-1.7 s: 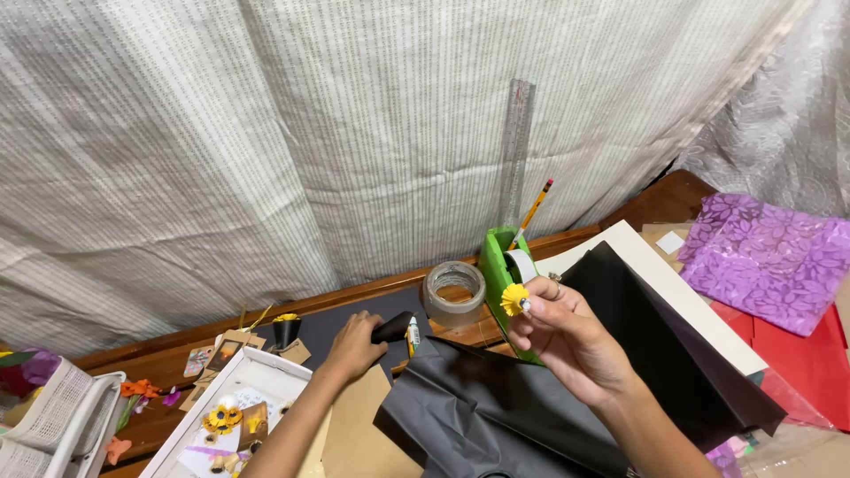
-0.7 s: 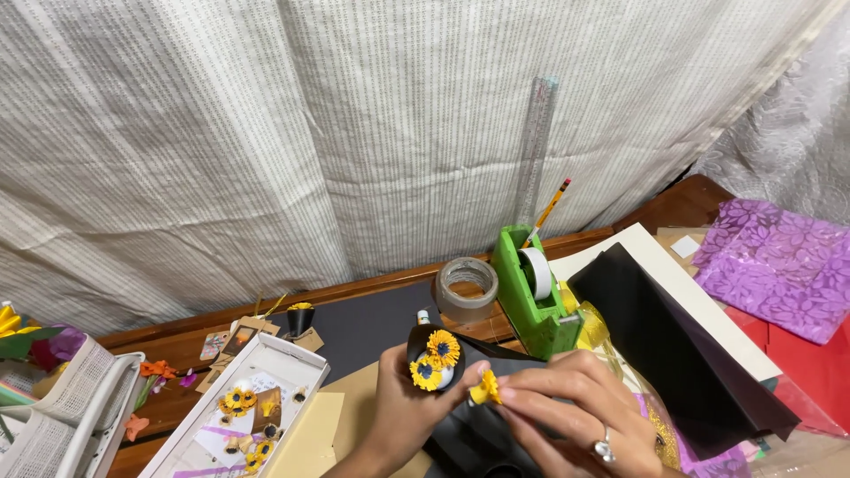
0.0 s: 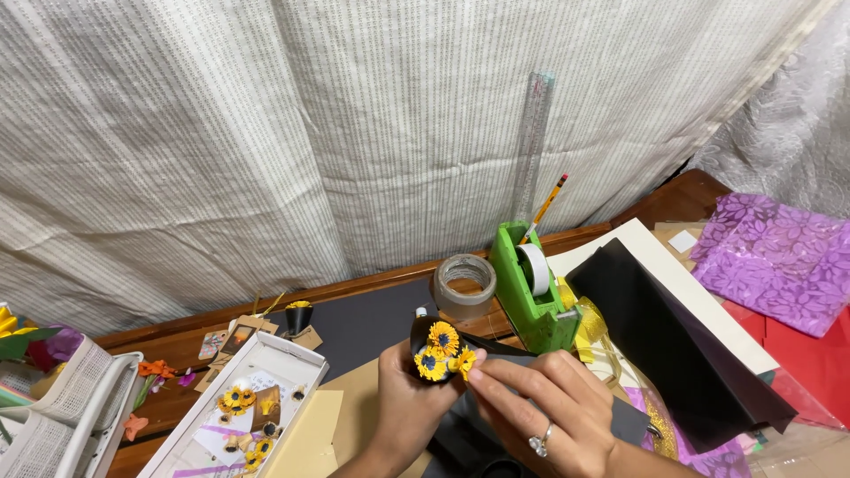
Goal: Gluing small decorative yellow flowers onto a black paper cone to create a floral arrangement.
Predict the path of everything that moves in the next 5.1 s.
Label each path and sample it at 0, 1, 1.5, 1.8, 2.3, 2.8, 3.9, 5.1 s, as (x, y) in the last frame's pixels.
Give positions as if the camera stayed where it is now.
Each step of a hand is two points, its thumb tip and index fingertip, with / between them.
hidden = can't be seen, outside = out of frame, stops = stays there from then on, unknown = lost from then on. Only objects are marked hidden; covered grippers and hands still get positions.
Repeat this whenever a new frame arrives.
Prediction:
black paper cone with yellow flowers: (434, 351) (437, 355) (437, 360) (434, 364) (440, 370) (441, 372) (450, 392) (454, 388)
small yellow flower: (464, 361) (455, 359) (454, 364) (450, 369) (453, 387) (459, 379) (467, 402) (470, 388)
left hand: (485, 358)/(469, 363) (477, 368)/(449, 376) (481, 375)/(459, 380) (478, 382)/(460, 386) (493, 383)/(459, 390) (492, 389)/(467, 386) (498, 412)/(463, 410) (502, 403)/(465, 407)
right hand: (473, 389)/(473, 371) (476, 389)/(463, 362) (474, 390)/(458, 365) (469, 400)/(452, 376) (500, 417)/(467, 382) (491, 401)/(470, 371) (518, 399)/(485, 396) (484, 415)/(477, 392)

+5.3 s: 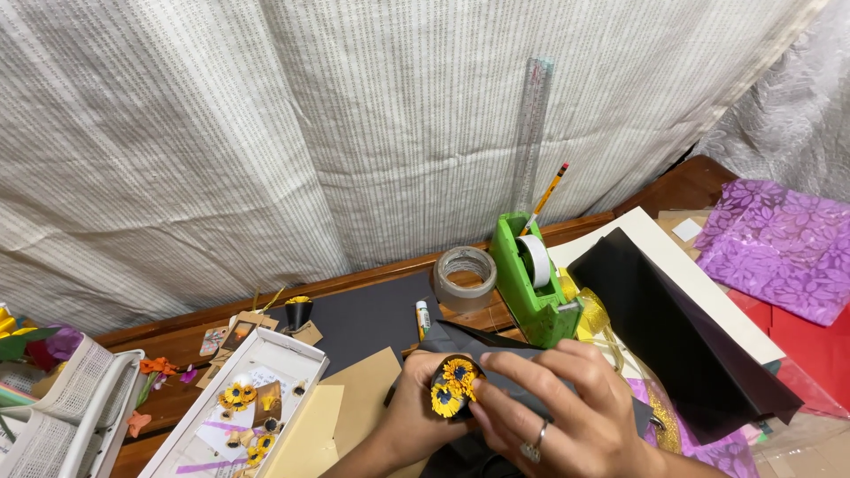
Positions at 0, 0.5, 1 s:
left hand: (492, 406)/(456, 406) (502, 405)/(456, 405) (492, 405)/(476, 393)
right hand: (473, 403)/(479, 386) (484, 397)/(488, 396) (507, 421)/(485, 387)

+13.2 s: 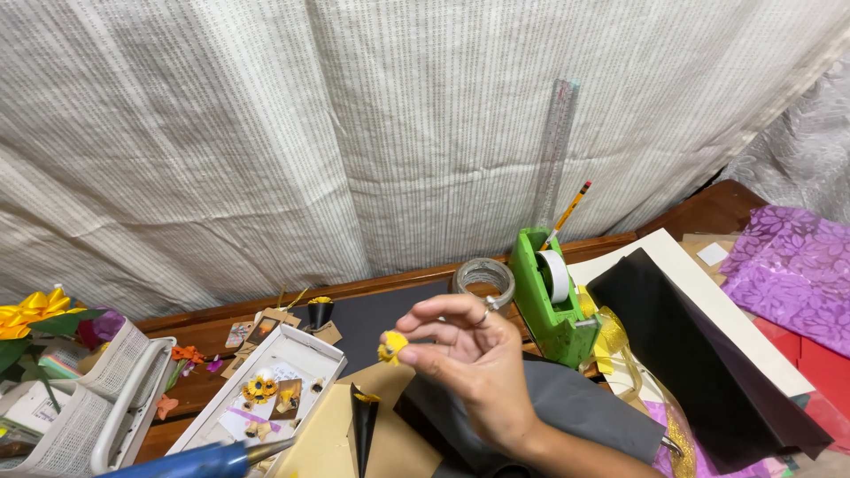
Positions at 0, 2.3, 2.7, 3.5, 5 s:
black paper cone with yellow flowers: (364, 422) (361, 386) (370, 388) (450, 435) (446, 390)
small yellow flower: (392, 348) hidden (539, 392) (514, 452) (479, 418)

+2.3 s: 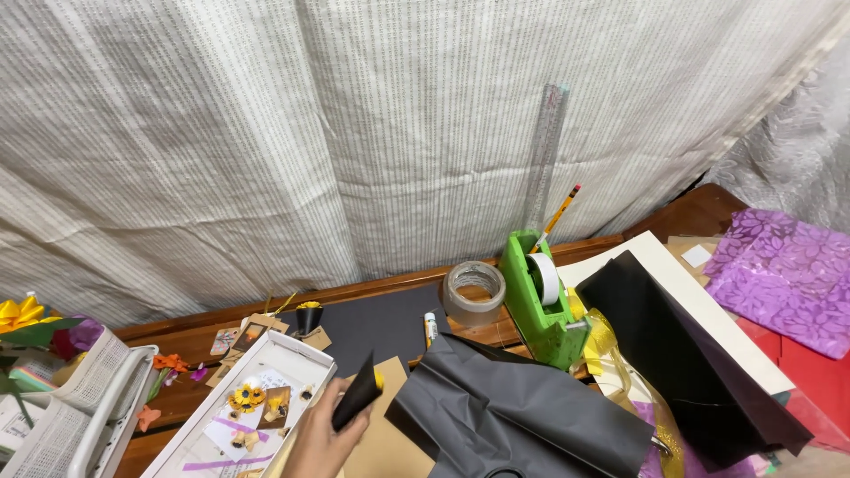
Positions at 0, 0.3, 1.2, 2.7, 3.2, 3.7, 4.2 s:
black paper cone with yellow flowers: (357, 396) (368, 399) (452, 445) (447, 399) (443, 393) (448, 393) (440, 408)
small yellow flower: hidden (537, 397) (513, 459) (476, 424) (466, 408) (464, 419) (462, 427)
left hand: (368, 410)/(362, 405) (404, 408)/(395, 408) (465, 472)/(473, 405) (444, 431)/(448, 393) (435, 395)/(445, 370) (444, 404)/(453, 379) (446, 408)/(474, 414)

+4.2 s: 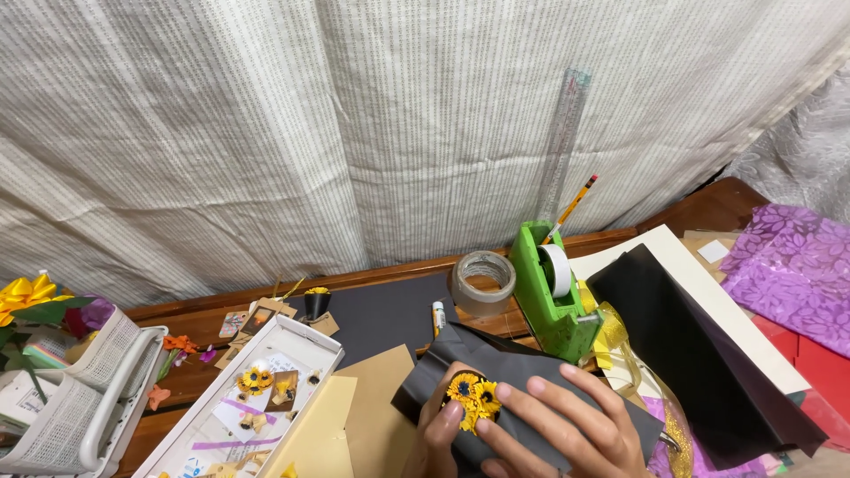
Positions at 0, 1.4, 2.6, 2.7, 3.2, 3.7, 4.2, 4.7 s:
black paper cone with yellow flowers: (469, 400) (473, 403) (457, 406) (458, 404) (453, 389) (455, 393) (456, 387) (454, 381)
small yellow flower: (474, 417) (475, 417) (456, 422) (455, 421) hidden hidden hidden hidden
left hand: (459, 397)/(486, 405) (464, 425)/(491, 401) (485, 413)/(474, 420) (489, 411)/(476, 417) (498, 398)/(477, 398) (499, 391)/(467, 404) (482, 400)/(467, 395) (474, 400)/(463, 392)
right hand: (486, 466)/(479, 426) (486, 456)/(478, 415) (468, 430)/(456, 417) (463, 435)/(454, 411) (467, 431)/(453, 400) (491, 415)/(479, 418) (496, 447)/(475, 414) (490, 418)/(472, 396)

